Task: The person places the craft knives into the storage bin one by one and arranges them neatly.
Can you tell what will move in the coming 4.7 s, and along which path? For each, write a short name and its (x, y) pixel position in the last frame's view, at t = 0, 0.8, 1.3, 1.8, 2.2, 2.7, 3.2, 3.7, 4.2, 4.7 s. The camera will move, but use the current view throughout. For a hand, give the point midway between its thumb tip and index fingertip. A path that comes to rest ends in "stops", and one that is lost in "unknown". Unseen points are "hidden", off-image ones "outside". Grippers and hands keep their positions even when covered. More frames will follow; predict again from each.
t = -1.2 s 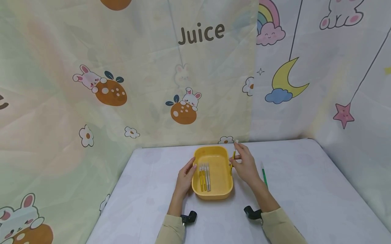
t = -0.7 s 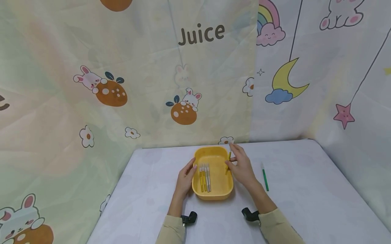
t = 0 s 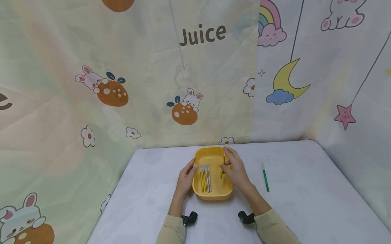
gold craft knife: (223, 165) (218, 165) (215, 167) (215, 168) (213, 171) (212, 174) (212, 176) (212, 178) stops
right hand: (223, 157) (217, 158) (214, 159) (213, 162) (212, 164) (210, 168) (210, 170) (209, 172) stops

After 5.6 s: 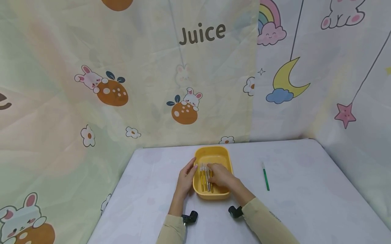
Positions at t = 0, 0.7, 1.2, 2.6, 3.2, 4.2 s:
right hand: (208, 174) (209, 166) (210, 160) (232, 155) (241, 153) (249, 152)

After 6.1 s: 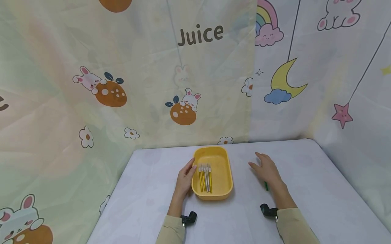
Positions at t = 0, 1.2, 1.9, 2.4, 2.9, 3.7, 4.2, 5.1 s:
green craft knife: (265, 178) (265, 178) (262, 177) (262, 176) (258, 175) (254, 172) (249, 170) (239, 165)
right hand: (255, 159) (258, 166) (257, 167) (259, 165) (255, 163) (252, 161) (246, 160) (238, 158)

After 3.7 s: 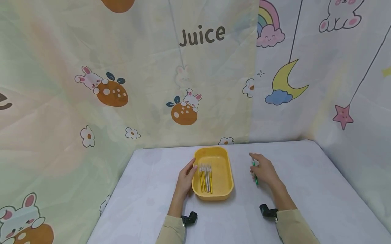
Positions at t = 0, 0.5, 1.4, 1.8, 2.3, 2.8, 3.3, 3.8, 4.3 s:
green craft knife: (255, 172) (249, 171) (240, 165) (234, 165) (232, 166) (225, 167) (221, 168) (217, 169) (215, 170)
right hand: (253, 161) (246, 160) (239, 159) (234, 159) (231, 159) (223, 161) (220, 162) (216, 162) (212, 164)

